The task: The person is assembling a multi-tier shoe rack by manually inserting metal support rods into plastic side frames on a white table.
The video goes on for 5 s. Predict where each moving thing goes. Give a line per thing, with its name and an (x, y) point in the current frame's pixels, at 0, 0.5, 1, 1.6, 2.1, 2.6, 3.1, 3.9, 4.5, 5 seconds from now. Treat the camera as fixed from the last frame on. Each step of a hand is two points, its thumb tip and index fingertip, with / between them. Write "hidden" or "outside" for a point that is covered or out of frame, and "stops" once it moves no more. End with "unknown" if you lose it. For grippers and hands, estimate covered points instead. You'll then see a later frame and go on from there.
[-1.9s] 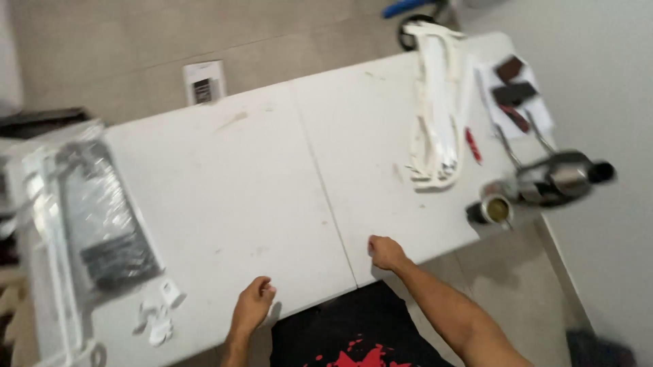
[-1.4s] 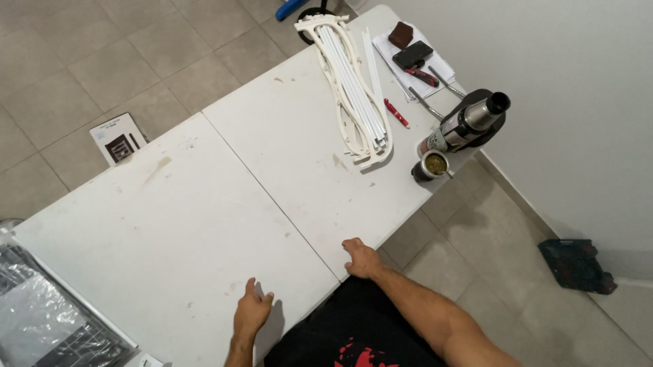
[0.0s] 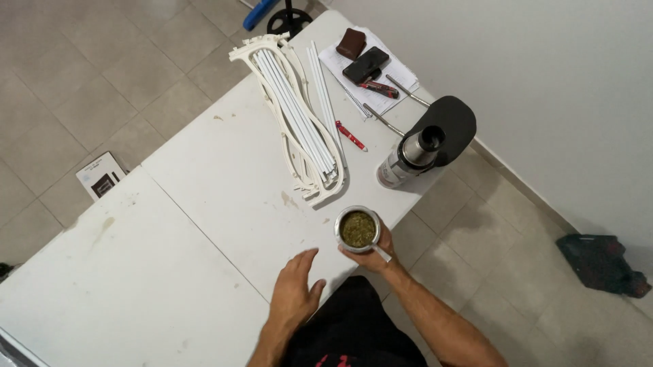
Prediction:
metal mate cup with straw: (358, 230) (319, 335) (455, 321) (460, 349) outside (259, 338) (256, 328) (264, 313) (330, 254) (382, 198)
steel thermos with black handle: (410, 158) (410, 158) (412, 155) (412, 155) (419, 170) (362, 257) (342, 285) (340, 284) (390, 237) (430, 161)
left hand: (322, 281)/(316, 249) (340, 364)/(306, 284) (445, 322)/(412, 264) outside/(390, 277) outside (290, 338)/(233, 309) (284, 333)/(235, 302) (291, 321)/(245, 287) (351, 271)/(319, 232) (392, 211)/(373, 182)
right hand: (342, 246)/(363, 213) (390, 277)/(393, 223) (442, 141)/(438, 144) (438, 148)/(451, 162) (459, 147)/(468, 159) (391, 214)/(440, 203) (376, 230)/(435, 218) (385, 226)/(433, 217) (429, 216)/(437, 223) (454, 178)/(456, 183)

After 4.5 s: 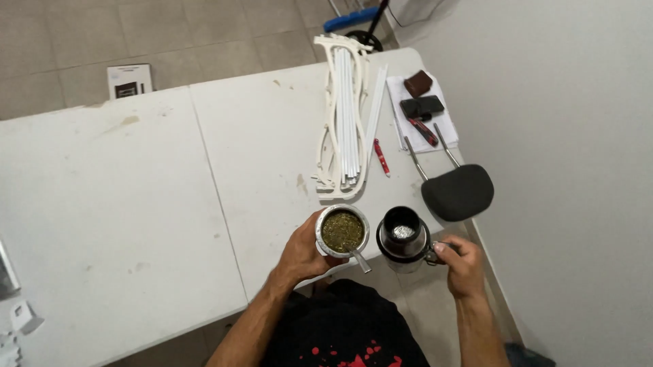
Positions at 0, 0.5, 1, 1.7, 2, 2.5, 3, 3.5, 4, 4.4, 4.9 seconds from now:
metal mate cup with straw: (342, 231) (392, 214) (400, 206) stops
steel thermos with black handle: (403, 240) (447, 206) (447, 216) (452, 206) stops
wavy white plastic side frame: (344, 118) (344, 118) (344, 118) (344, 118) (350, 110) (343, 124) (339, 154) (294, 188) (213, 232) (196, 235) (194, 221)
left hand: (349, 257)/(337, 210) (394, 231)/(389, 199) (401, 224)/(397, 198) (359, 166)/(342, 149) (365, 149)/(338, 133) (351, 165)/(329, 156) (332, 175)/(325, 182) (289, 215)/(297, 217) (195, 270)/(220, 268) (169, 300)/(171, 308) (161, 280)/(160, 293)
right hand: (434, 244)/(438, 254) (457, 230)/(456, 236) (456, 243)/(460, 223) (490, 250)/(477, 254) (454, 289)/(451, 298) (440, 306)/(438, 313) (430, 306)/(429, 314) (392, 284)/(397, 291) (327, 274)/(333, 278) (331, 223)/(334, 225) (334, 194)/(334, 199)

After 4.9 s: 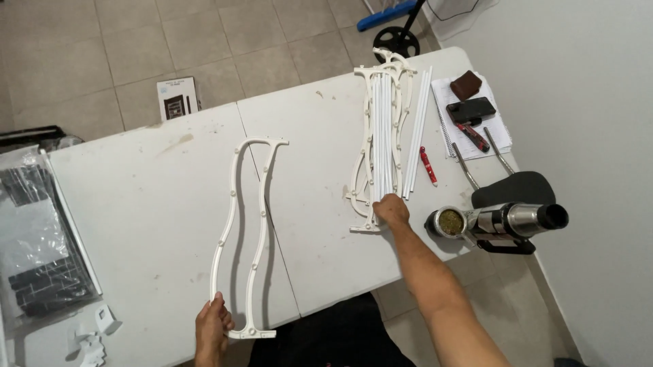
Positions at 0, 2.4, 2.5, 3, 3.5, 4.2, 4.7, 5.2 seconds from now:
wavy white plastic side frame: (246, 236) (162, 236) (171, 233) (83, 302) (89, 327) (29, 360) (41, 342) (3, 343)
white metal rod: hidden (388, 132) (384, 129) (290, 146) (254, 206) (306, 287) (312, 291) (299, 272)
left hand: (219, 294)/(219, 306) (176, 301)/(183, 309) (178, 283)/(188, 293) (10, 359)/(97, 296) (99, 342)/(106, 260) (15, 336)/(109, 301) (27, 311)/(115, 293) (1, 320)/(95, 303)
right hand: (378, 206)/(379, 211) (387, 174)/(391, 178) (378, 184)/(387, 185) (323, 230)/(312, 234) (300, 264)/(294, 262) (326, 299)/(334, 295) (328, 303)/(338, 298) (313, 275)/(328, 274)

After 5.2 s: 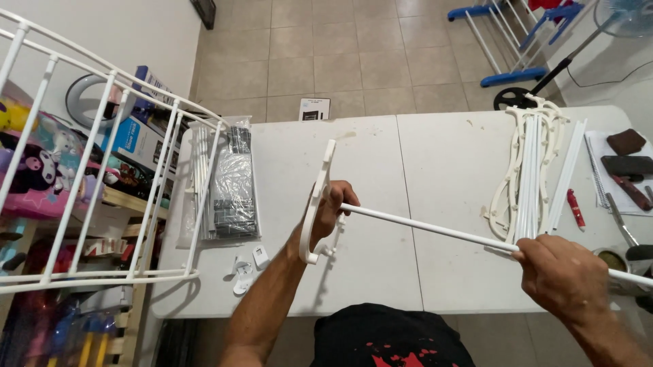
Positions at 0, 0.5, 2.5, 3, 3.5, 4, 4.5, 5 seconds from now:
wavy white plastic side frame: (320, 209) (307, 216) hidden (340, 186) (320, 187) (320, 185) (320, 179) (323, 185)
white metal rod: (495, 244) (482, 215) hidden (469, 148) (487, 195) (485, 188) (484, 178) (435, 213)
white metal rod: hidden hidden hidden (618, 194) (476, 234) (481, 233) (486, 226) (474, 222)
left hand: (337, 189)/(355, 210) (314, 174)/(338, 202) unknown
right hand: (516, 246)/(526, 251) (481, 216)/(497, 212) (525, 207)/(526, 212) (630, 184)/(608, 189) (540, 250)/(545, 248) (534, 247)/(543, 245) (531, 235)/(538, 229) (525, 226)/(533, 227)

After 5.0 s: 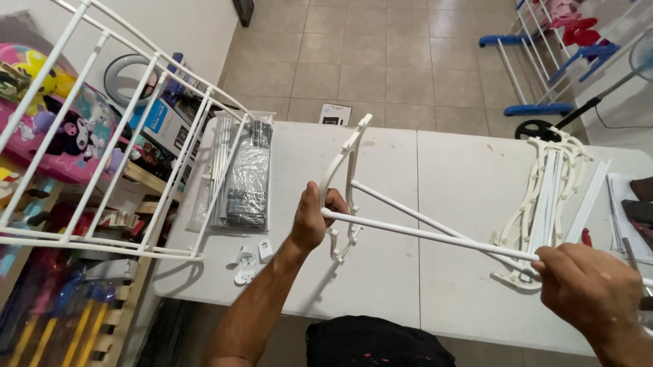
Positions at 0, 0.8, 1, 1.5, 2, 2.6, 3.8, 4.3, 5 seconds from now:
wavy white plastic side frame: (342, 189) (334, 192) (336, 193) (343, 196) (349, 190) (358, 193) (340, 223) (349, 218) (345, 216)
white metal rod: (449, 231) (489, 216) (493, 209) (500, 202) (488, 180) (458, 157) (450, 172) (513, 164) (513, 176)
white metal rod: (485, 247) (482, 258) (486, 252) (503, 245) (476, 177) (443, 143) (441, 166) (503, 143) (501, 153)
white metal rod: hidden hidden hidden hidden hidden hidden (558, 240) (489, 282) (506, 264)
white metal rod: hidden hidden hidden hidden hidden hidden (560, 230) (502, 281) (511, 264)
left hand: (312, 183)/(348, 218) (306, 192)/(347, 220) (308, 194)/(350, 222) (321, 204)/(361, 218) (339, 207)/(349, 219) (345, 199)/(351, 219) (323, 222)/(335, 236) (329, 200)/(350, 218) (323, 200)/(347, 219)
right hand: (537, 258)/(544, 260) (524, 279)/(542, 275) (527, 269)/(548, 265) (522, 256)/(540, 259) (589, 199)/(607, 193) (535, 228)/(538, 227) (555, 229)/(563, 241) (506, 290)/(518, 292) (505, 266)/(529, 275)

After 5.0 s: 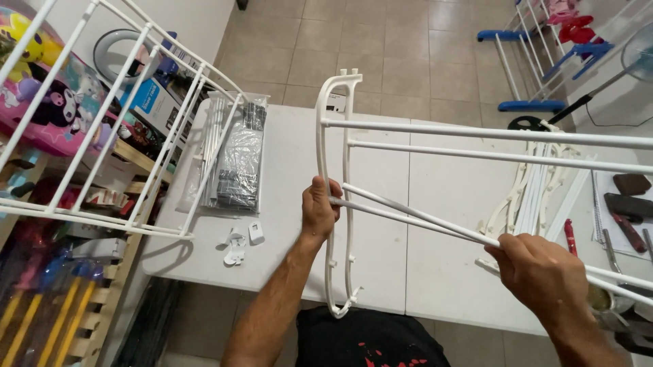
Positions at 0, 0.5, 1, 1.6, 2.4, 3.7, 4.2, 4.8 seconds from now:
wavy white plastic side frame: (336, 194) (334, 189) (331, 180) (334, 165) (340, 180) (318, 187) (325, 187) (316, 188)
white metal rod: (500, 156) (494, 155) (486, 138) (486, 137) (511, 146) (492, 112) (493, 123) (494, 113)
white metal rod: (490, 133) (489, 141) (485, 120) (486, 134) (508, 122) (484, 68) (489, 82) (486, 68)
white metal rod: (490, 243) (489, 235) (485, 212) (485, 215) (503, 214) (485, 178) (487, 187) (485, 179)
white metal rod: (495, 243) (489, 235) (475, 226) (476, 215) (481, 194) (488, 219) (493, 213) (491, 204)
left hand: (314, 176)/(338, 197) (324, 182)/(336, 199) (322, 180)/(335, 197) (331, 189)/(342, 196) (349, 181)/(355, 188) (328, 172)/(342, 187) (333, 173)/(344, 193) (325, 175)/(337, 191)
right hand: (489, 245)/(511, 253) (491, 235)/(512, 240) (479, 214)/(488, 215) (485, 227)/(492, 228) (490, 208)/(500, 203) (479, 213)/(464, 209) (462, 208)/(471, 218) (448, 202)/(457, 212)

